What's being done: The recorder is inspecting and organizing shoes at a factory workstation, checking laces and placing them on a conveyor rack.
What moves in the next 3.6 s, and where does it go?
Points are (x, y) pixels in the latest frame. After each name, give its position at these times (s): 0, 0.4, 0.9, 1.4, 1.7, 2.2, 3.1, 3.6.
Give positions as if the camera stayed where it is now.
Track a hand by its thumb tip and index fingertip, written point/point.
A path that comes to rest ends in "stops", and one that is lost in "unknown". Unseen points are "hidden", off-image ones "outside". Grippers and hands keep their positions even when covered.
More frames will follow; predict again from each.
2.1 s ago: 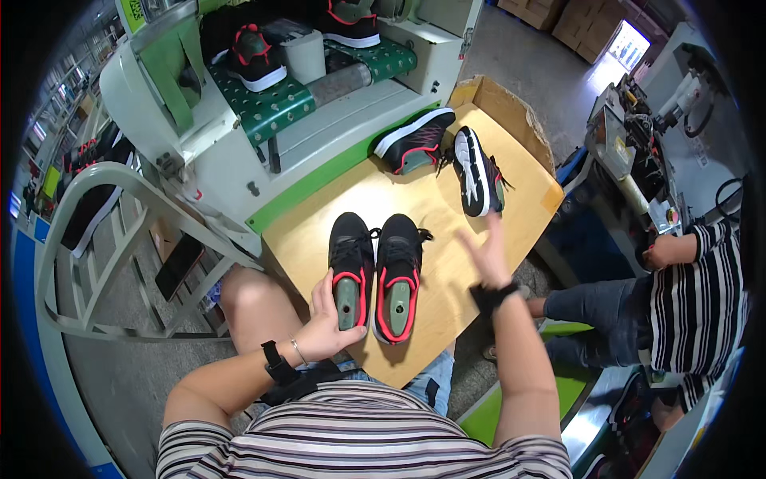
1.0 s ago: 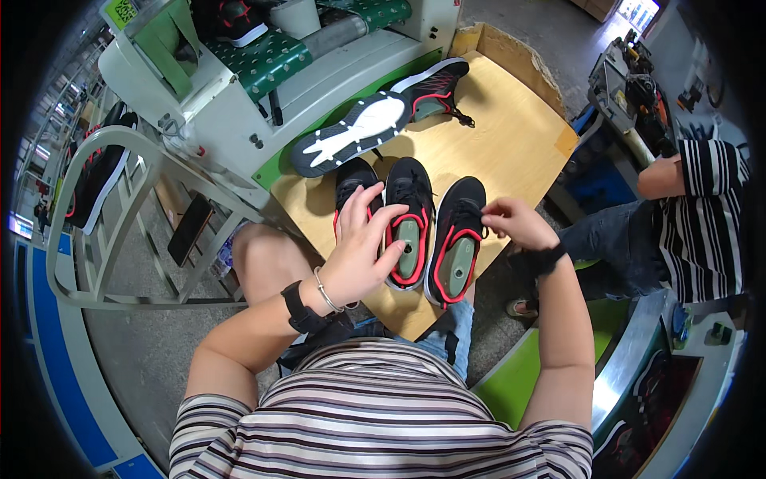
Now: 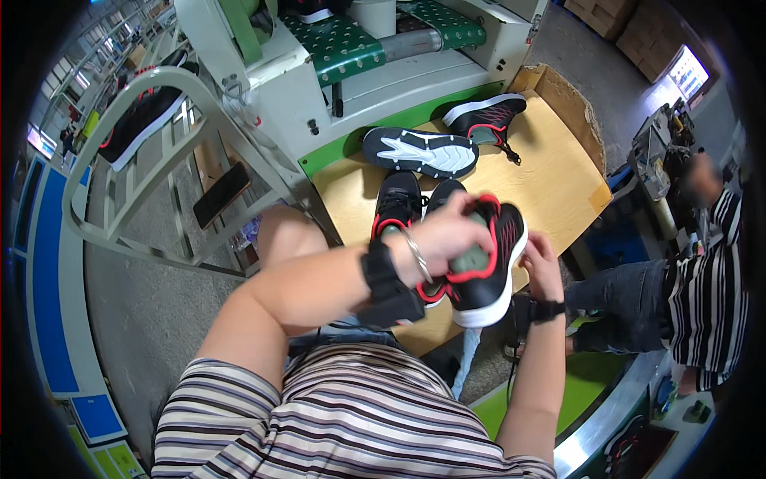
black sneaker with red trim: (396, 210) (396, 210) (396, 210) (396, 210) (396, 210) (390, 223) (429, 254) (430, 262)
black sneaker with red trim: (440, 201) (440, 201) (437, 242) (452, 240) (511, 154) (418, 2) stops
black sneaker with red trim: (488, 261) (359, 52) (357, 39) (312, 11) stops
black sneaker with red trim: hidden hidden hidden (540, 161) (540, 161) (540, 161) (471, 263) (471, 278)
left hand: (493, 249)/(485, 204) (365, 32)/(334, 1) (370, 26)/outside (357, 230)/(354, 192) (369, 234)/(365, 200) (385, 266)/(375, 223) (426, 307)/(409, 237) (382, 150)/(360, 144)
right hand: (526, 242)/(522, 235) (469, 229)/(469, 214) (461, 223)/(464, 220) (451, 279)/(476, 243) (533, 210)/(549, 158) (449, 41)/(450, 13) (463, 307)/(499, 275) (467, 261)/(471, 248)

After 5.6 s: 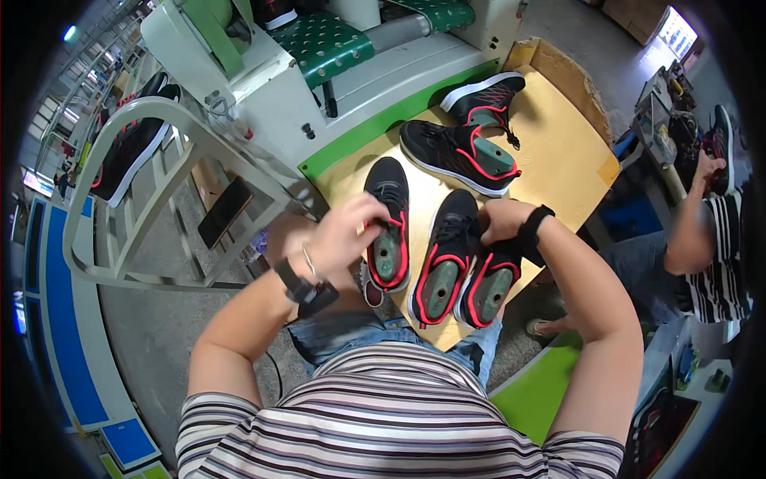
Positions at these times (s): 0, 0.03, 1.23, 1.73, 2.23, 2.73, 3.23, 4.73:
black sneaker with red trim: (445, 257) (445, 257) (445, 257) (445, 257) (445, 257) (446, 256) (423, 250) (424, 243)
black sneaker with red trim: (385, 222) (387, 220) (389, 216) (337, 82) (284, 13) stops
black sneaker with red trim: (491, 275) (491, 275) (493, 261) (503, 45) outside stops
black sneaker with red trim: (460, 157) (460, 157) (460, 157) (460, 157) (460, 157) (488, 182) (474, 266) (477, 253)
left hand: (382, 220)/(386, 204) (379, 228)/(386, 215) (408, 254)/(363, 208) (342, 111)/(328, 62) (366, 73)/(309, 34) (442, 283)/(431, 230) (432, 275)/(411, 228) (484, 299)/(496, 243)
right hand: (483, 238)/(486, 226) (486, 237)/(488, 227) (481, 296)/(533, 257) (534, 90)/(571, 34) (473, 88)/(476, 50) (502, 210)/(519, 188) (475, 303)/(501, 279) (499, 297)/(494, 272)

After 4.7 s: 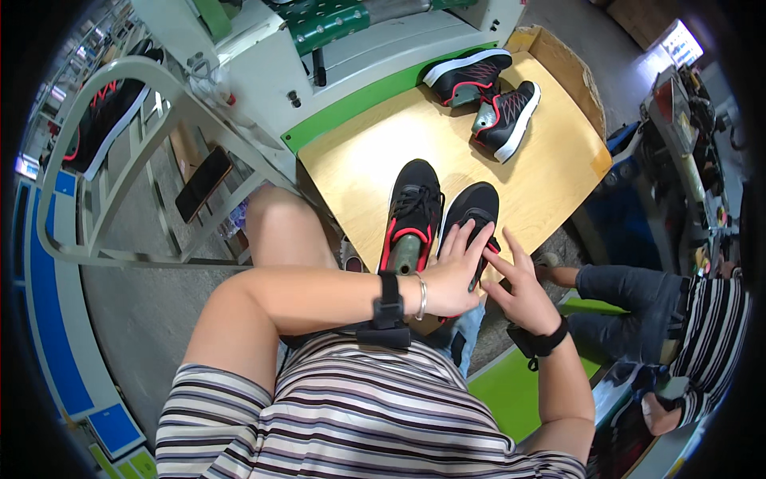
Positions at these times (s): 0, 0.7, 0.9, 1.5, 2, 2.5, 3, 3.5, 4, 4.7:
black sneaker with red trim: (412, 220) (347, 161) (366, 175) (367, 174) (367, 175) (374, 175) (332, 150) (312, 3) stops
black sneaker with red trim: (468, 234) (408, 228) (408, 228) (408, 228) (408, 228) (408, 228) (408, 228) (408, 228) (408, 228) (400, 232)
black sneaker with red trim: (506, 120) (515, 112) (529, 158) (487, 219) (485, 218) (501, 212) (576, 117) outside hidden hidden
black sneaker with red trim: hidden hidden hidden hidden (450, 129) (450, 129) (450, 129) (450, 129) (446, 124) (334, 199)
left hand: (473, 283)/(488, 225) (349, 184)/(339, 131) (359, 193)/(362, 149) (361, 192)/(363, 147) (360, 191)/(363, 146) (367, 198)/(367, 143) (279, 134)/(287, 71) outside (450, 132)/(426, 113) (343, 201)/(315, 160)
right hand: (489, 282)/(485, 255) (492, 150)/(505, 110) (522, 201)/(550, 173) (515, 219)/(516, 202) (503, 224)/(508, 223) (494, 263)/(530, 225) (602, 176)/(615, 154) outside (464, 161)/(465, 148) (444, 220)/(447, 213)

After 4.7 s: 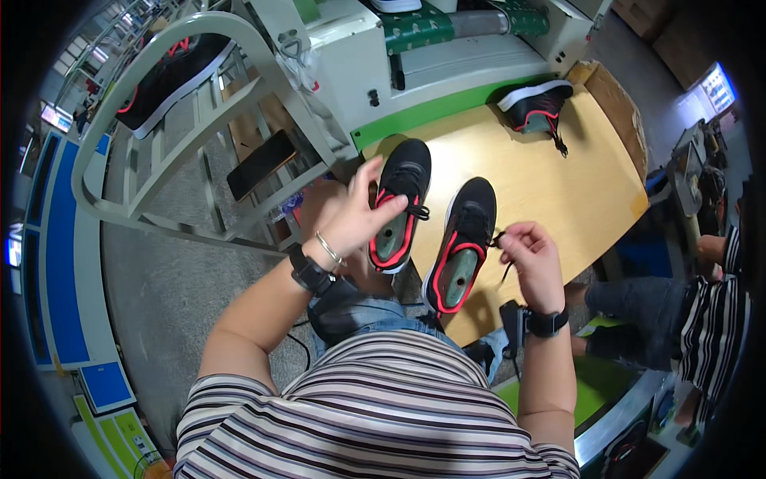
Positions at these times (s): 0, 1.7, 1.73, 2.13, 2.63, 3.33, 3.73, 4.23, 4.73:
black sneaker with red trim: (535, 105) (535, 105) (535, 105) (535, 105) (535, 105) (502, 130) (453, 184) (519, 208) (498, 221)
black sneaker with red trim: (461, 245) (479, 242) (487, 240) (549, 16) outside stops
black sneaker with red trim: (399, 204) (404, 203) (407, 202) (426, 9) outside stops
black sneaker with red trim: hidden (555, 176) (555, 176) (555, 176) (555, 176) (545, 251) (554, 249) (482, 262) (420, 205)
left hand: (407, 207)/(382, 162) (406, 217)/(393, 171) (404, 211)/(394, 167) (436, 9)/outside (483, 19)/outside (487, 151)/(472, 139) (451, 224)/(428, 161) (436, 234)/(425, 177) (423, 247)/(406, 182)
right hand: (498, 241)/(501, 234) (483, 270)/(517, 225) (499, 267)/(524, 225) (568, 28)/outside (547, 159)/(566, 110) (559, 283)/(583, 264) (534, 253)/(580, 252) (474, 314)/(521, 237) (451, 234)/(523, 189)

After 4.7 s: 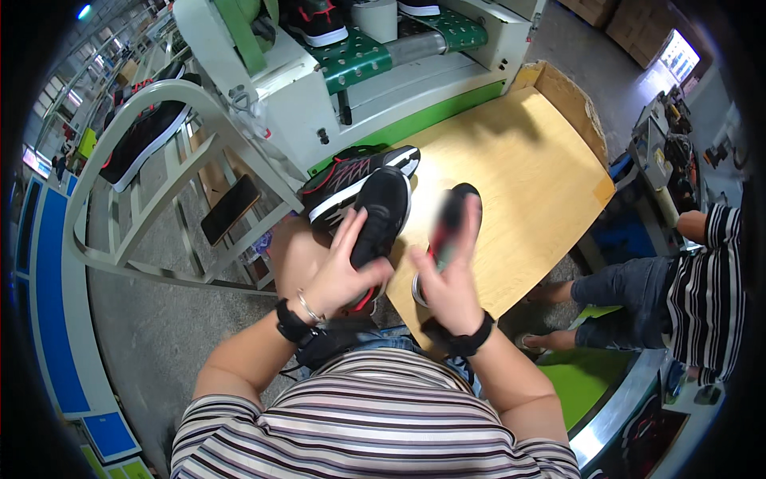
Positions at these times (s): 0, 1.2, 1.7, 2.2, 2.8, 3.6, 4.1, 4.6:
black sneaker with red trim: (450, 234) (490, 273) (490, 274) (489, 273) (488, 275) (490, 276) (521, 256) outside
black sneaker with red trim: (376, 230) (429, 253) (426, 245) (420, 249) (418, 250) (419, 250) (417, 229) (348, 23)
left hand: (387, 269)/(364, 210) (441, 247)/(446, 227) (416, 262)/(424, 251) (419, 241)/(416, 236) (412, 269)/(407, 231) (426, 278)/(409, 229) (407, 226)/(408, 182) (365, 20)/outside
right hand: (409, 253)/(473, 199) (518, 257)/(512, 247) (503, 287)/(504, 279) (507, 286)/(511, 284) (507, 269)/(501, 253) (494, 301)/(508, 274) (536, 284)/(559, 255) (454, 32)/outside

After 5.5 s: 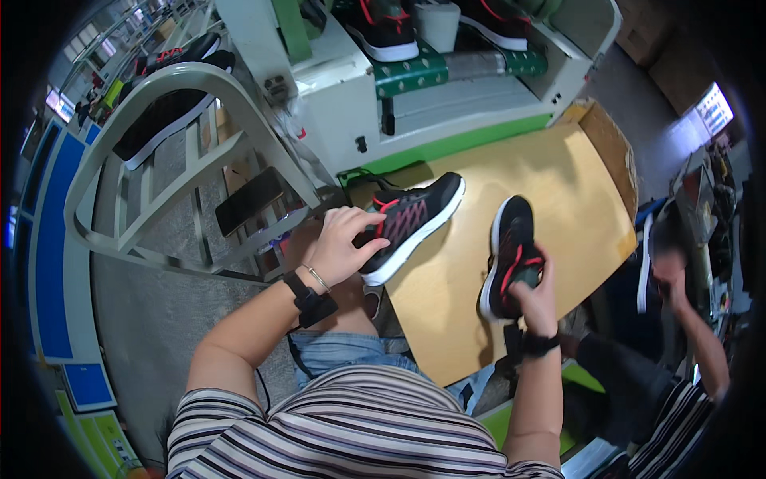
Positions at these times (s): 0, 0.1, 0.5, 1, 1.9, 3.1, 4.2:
black sneaker with red trim: (410, 224) (420, 233) (431, 246) (425, 249) stops
black sneaker with red trim: (511, 257) (502, 286) (490, 319) (493, 339) (490, 347) (491, 335) (489, 333)
left hand: (389, 249)/(381, 207) (395, 252)/(384, 203) (417, 279)/(407, 223) (468, 326)/(500, 301) (489, 308)/(501, 306) (496, 322)/(498, 327) (409, 260)/(412, 253)
right hand: (518, 285)/(536, 244) (503, 319)/(522, 275) (484, 335)/(482, 316) (514, 330)/(515, 329) (545, 302)/(531, 309) (502, 333)/(507, 332) (516, 367)/(524, 365)

